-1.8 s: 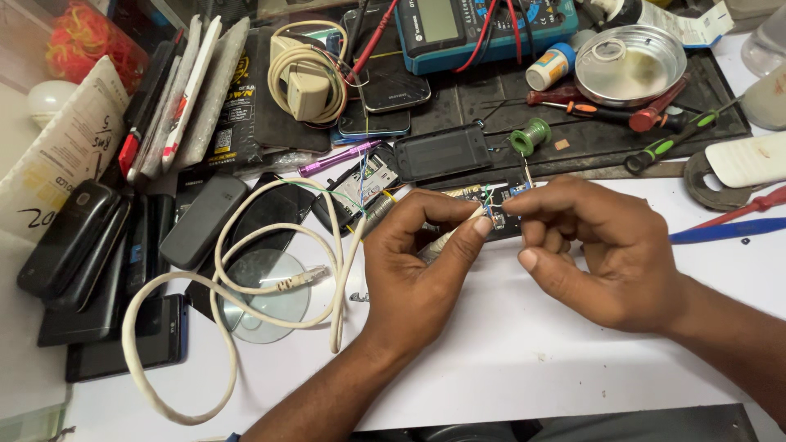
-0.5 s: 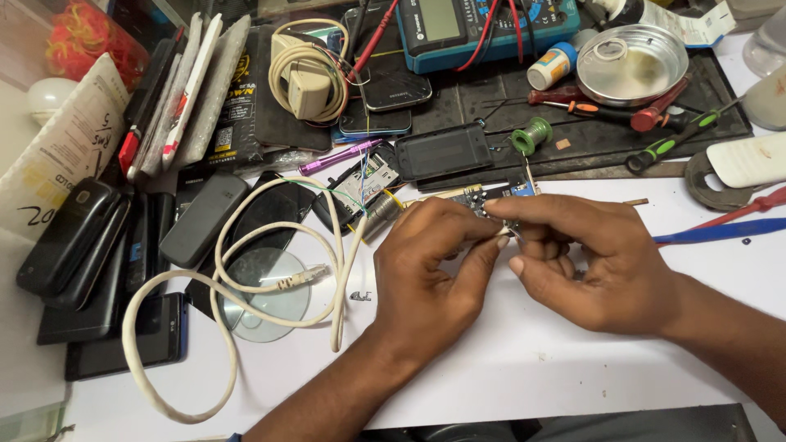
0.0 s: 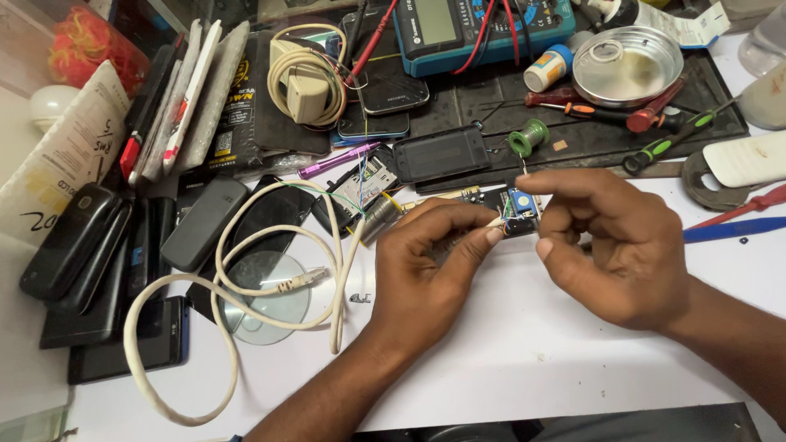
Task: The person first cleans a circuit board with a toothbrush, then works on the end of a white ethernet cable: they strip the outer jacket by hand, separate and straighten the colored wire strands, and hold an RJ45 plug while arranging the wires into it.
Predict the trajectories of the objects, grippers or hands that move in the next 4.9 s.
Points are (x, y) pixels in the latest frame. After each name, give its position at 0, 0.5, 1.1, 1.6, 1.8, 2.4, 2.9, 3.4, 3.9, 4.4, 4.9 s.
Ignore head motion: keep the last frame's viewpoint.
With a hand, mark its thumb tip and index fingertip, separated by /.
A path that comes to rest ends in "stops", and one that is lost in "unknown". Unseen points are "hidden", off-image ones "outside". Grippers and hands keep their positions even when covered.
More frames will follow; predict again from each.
right hand: (542, 250)/(525, 183) (537, 254)/(516, 200) (541, 256)/(521, 193) (536, 257)/(510, 200) (534, 257)/(507, 204) (537, 251)/(510, 199) (532, 255)/(505, 198) (538, 232)/(513, 197) (541, 235)/(507, 197) (538, 234)/(508, 199) (532, 233)/(512, 192)

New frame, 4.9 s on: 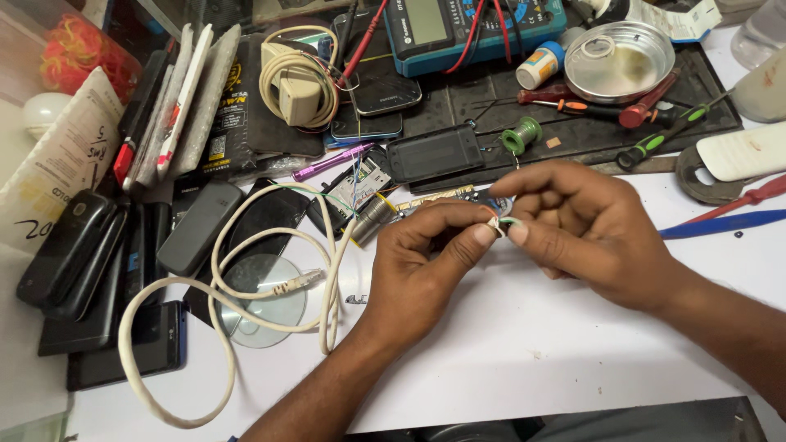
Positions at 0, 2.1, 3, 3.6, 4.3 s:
left hand: (485, 235)/(494, 221) (486, 197)/(484, 193) (499, 242)/(498, 224) (482, 230)/(481, 220) (495, 239)/(502, 224)
right hand: (526, 231)/(506, 190) (467, 206)/(462, 192) (527, 223)/(517, 217) (524, 234)/(518, 221) (546, 203)/(512, 202)

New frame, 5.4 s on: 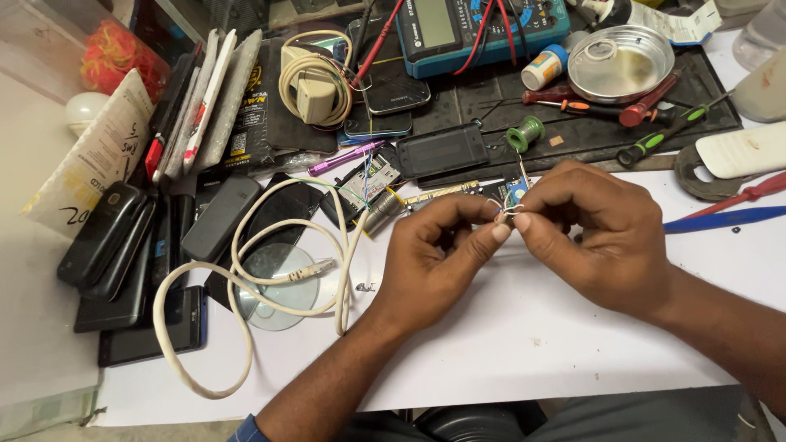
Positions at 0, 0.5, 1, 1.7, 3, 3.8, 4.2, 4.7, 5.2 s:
right hand: (523, 226)/(526, 215) (525, 224)/(524, 214) (531, 225)/(527, 194) (538, 230)/(531, 201) (540, 239)/(531, 208) (536, 243)/(532, 218) (530, 250)/(517, 196) (539, 251)/(535, 224) (537, 252)/(534, 209)

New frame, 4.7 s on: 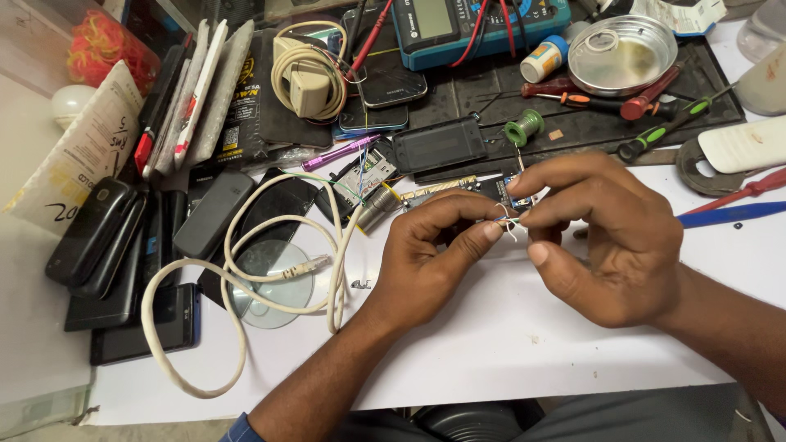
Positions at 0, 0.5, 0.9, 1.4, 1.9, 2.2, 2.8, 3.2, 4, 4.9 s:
short white ethernet cable with RJ45 plug: (501, 223) (501, 224) (503, 226) (496, 222) (496, 224) (493, 219) (474, 221) (467, 208) (459, 198) (461, 203)
left hand: (496, 231)/(506, 219) (497, 231)/(509, 221) (498, 232)/(509, 223) (493, 226)/(510, 221) (490, 227)/(508, 221) (490, 224)/(507, 218) (449, 195)/(472, 190) (428, 181)/(450, 173) (467, 205)/(477, 193) (473, 214)/(481, 199)
right hand: (538, 248)/(534, 220) (535, 249)/(533, 205) (530, 252)/(518, 198) (536, 251)/(540, 221) (539, 252)/(539, 233) (531, 256)/(529, 203) (541, 219)/(528, 168) (509, 263)/(505, 216) (530, 229)/(499, 208) (524, 243)/(509, 233)

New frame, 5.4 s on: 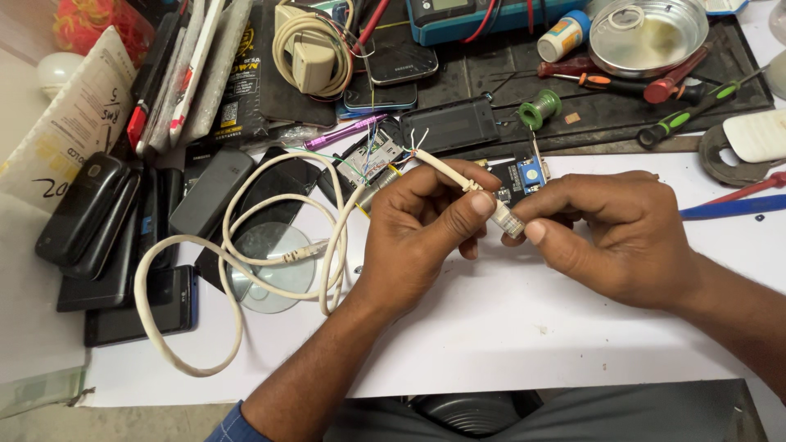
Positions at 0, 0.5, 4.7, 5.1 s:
short white ethernet cable with RJ45 plug: (472, 188) (471, 189) hidden (473, 106)

